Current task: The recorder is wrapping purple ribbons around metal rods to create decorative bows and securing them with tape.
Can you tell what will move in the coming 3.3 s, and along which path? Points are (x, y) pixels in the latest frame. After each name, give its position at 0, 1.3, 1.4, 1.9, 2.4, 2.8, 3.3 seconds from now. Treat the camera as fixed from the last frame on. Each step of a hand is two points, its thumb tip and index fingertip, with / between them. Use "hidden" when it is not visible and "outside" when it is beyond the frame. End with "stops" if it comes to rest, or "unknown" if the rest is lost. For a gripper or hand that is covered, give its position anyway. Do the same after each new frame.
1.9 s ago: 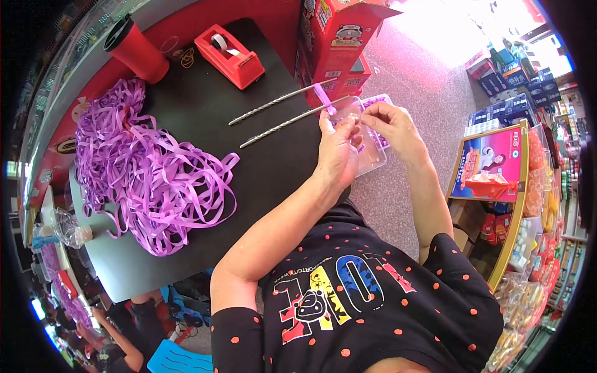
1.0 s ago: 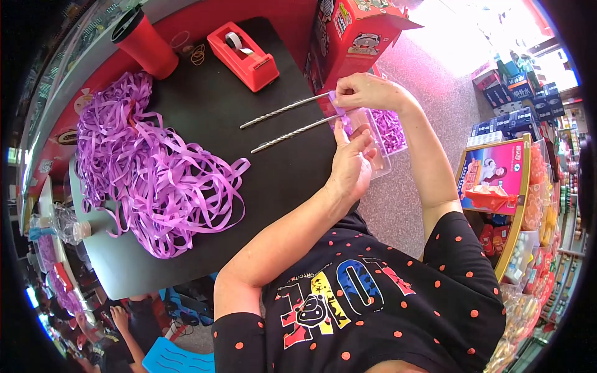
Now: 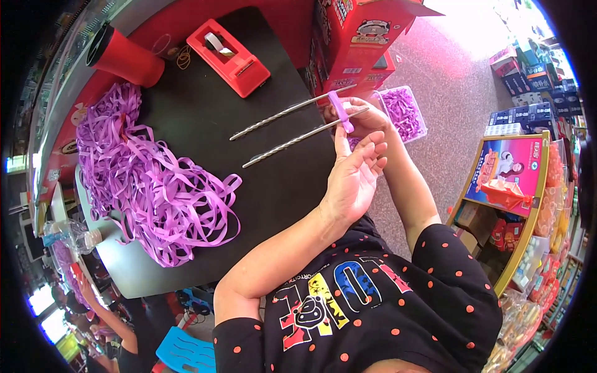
purple ribbon: (340, 111) (341, 107) (341, 108) (343, 110) (344, 113) (343, 109) (352, 101)
left hand: (368, 145)/(346, 119) (372, 146)/(347, 118) (371, 145)/(349, 118) (370, 146)/(348, 122) (371, 142)/(348, 121) (371, 138)/(346, 113) (404, 145)/(401, 123)
right hand: (343, 107)/(332, 109) (346, 102)/(340, 105) (339, 106)/(332, 108) (336, 112)/(331, 112) (349, 107)/(331, 104) (371, 89)/(355, 81) (339, 86)/(335, 82)

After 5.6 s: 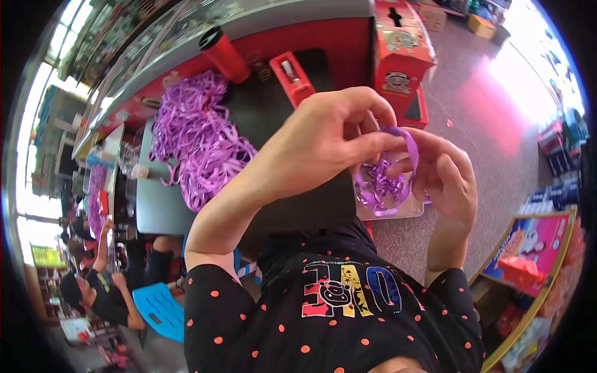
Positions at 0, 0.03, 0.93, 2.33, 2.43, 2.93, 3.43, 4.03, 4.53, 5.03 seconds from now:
purple ribbon: (409, 149) (413, 149) (383, 126) (357, 135) (358, 138) (363, 151) (357, 160) (370, 185) (375, 192) (352, 85)
left hand: (390, 142)/(389, 127) (396, 140)/(394, 127) (378, 121)/(377, 118) (356, 126)/(355, 123) (357, 126)/(355, 123) (356, 125)/(354, 122) (356, 125)/(353, 122) (357, 123)/(354, 120) (359, 122)/(358, 122) (361, 124)/(360, 124)
right hand: (453, 157)/(426, 131) (444, 152)/(422, 134) (388, 133)/(384, 133) (361, 136)/(359, 129) (363, 142)/(361, 135) (370, 178)/(370, 175) (357, 199)/(358, 195) (379, 257)/(381, 253) (383, 268)/(387, 263) (361, 29)/(337, 40)

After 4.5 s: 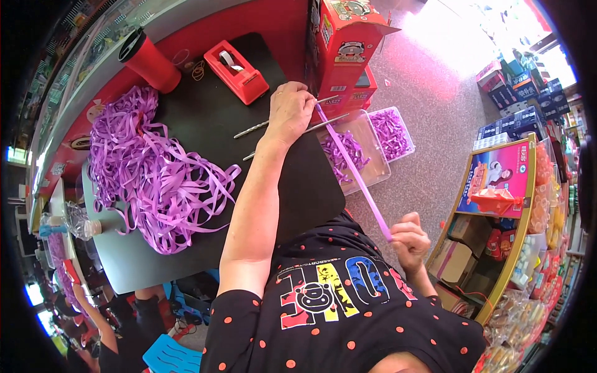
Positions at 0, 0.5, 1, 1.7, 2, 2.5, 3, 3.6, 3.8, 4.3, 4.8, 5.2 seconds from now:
purple ribbon: (354, 171) (305, 63) (304, 83) (321, 123) (326, 138) (336, 142) (314, 93) (320, 114) (318, 113) (315, 98) (314, 101) (321, 116)
left hand: (312, 101)/(310, 101) (315, 103)/(313, 103) (309, 113)/(311, 104) stops
right hand: (387, 244)/(390, 237) outside/(290, 12) (294, 34)/(279, 46) (332, 158)/(328, 153) (344, 186)/(340, 177) (380, 187)/(369, 168) (342, 54)/(323, 37) (339, 105)/(330, 96) (333, 84)/(318, 81) (340, 61)/(317, 60) (334, 64)/(316, 62) (348, 123)/(335, 116)

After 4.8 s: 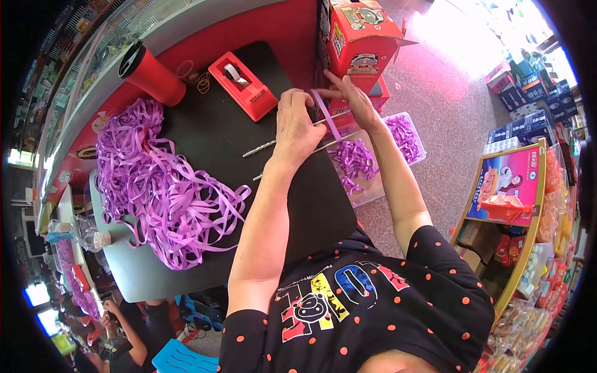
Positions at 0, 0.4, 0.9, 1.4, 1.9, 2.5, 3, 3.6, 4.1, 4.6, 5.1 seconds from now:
purple ribbon: (326, 115) (334, 130) (335, 130) (335, 134) (334, 127) (339, 126) (338, 127) (335, 130) (343, 145) (336, 131) (336, 132)
piece of clear tape: hidden hidden hidden hidden hidden hidden (257, 75) (270, 90) (277, 100) (361, 147) (362, 153)
left hand: (318, 124)/(309, 102) (320, 123)/(312, 101) (334, 143)/(338, 134) (331, 139)/(360, 137) (322, 142)/(348, 131) (328, 139)/(348, 133) (327, 140)/(348, 136) (327, 139)/(352, 127) (329, 140)/(355, 129) (359, 149)/(346, 134) (363, 154)/(345, 135)
right hand: (347, 75)/(328, 72) (362, 137)/(348, 129) (366, 133)/(355, 129) (366, 129)/(355, 126) (309, 84)/(305, 75) (251, 75)/(260, 80) (257, 70)/(265, 75) (271, 88)/(275, 95) (282, 97)/(288, 100) (368, 149)/(364, 146) (371, 154)/(370, 146)

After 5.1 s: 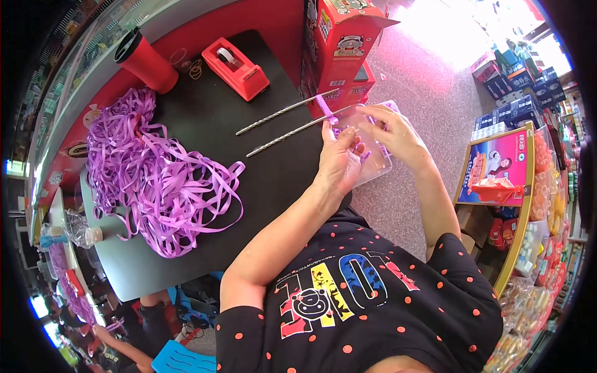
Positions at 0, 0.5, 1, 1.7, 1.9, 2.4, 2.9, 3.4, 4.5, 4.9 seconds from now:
piece of clear tape: (353, 129) (343, 111) (323, 101) hidden hidden hidden hidden hidden hidden hidden
right hand: (362, 128)/(360, 122) (355, 110)/(354, 110) (324, 104)/(331, 102) (337, 100)/(331, 104) (326, 105)/(316, 106) (324, 111)/(314, 114) (330, 101)/(330, 106) (337, 96)/(336, 105) (338, 102)/(339, 96) (340, 108)/(327, 106)

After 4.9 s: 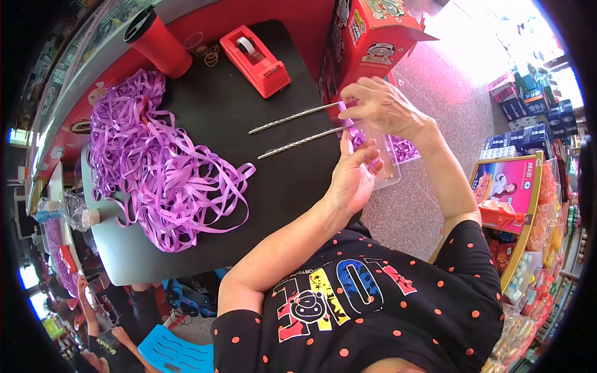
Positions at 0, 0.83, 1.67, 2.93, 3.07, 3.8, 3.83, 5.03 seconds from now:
purple ribbon: (346, 116) (373, 105) hidden hidden hidden hidden hidden hidden
purple ribbon: hidden hidden (157, 171) (122, 293) (250, 197) (359, 66) (360, 81) (344, 108)
left hand: (372, 148)/(349, 128) (271, 215)/(283, 190) (155, 173)/(153, 171) unknown
right hand: (360, 117)/(347, 113) (368, 98)/(363, 96) (395, 167)/(392, 159) (352, 207)/(336, 141) (322, 234)/(301, 193) (422, 131)/(415, 121) (425, 132)/(419, 122) (356, 107)/(347, 109)

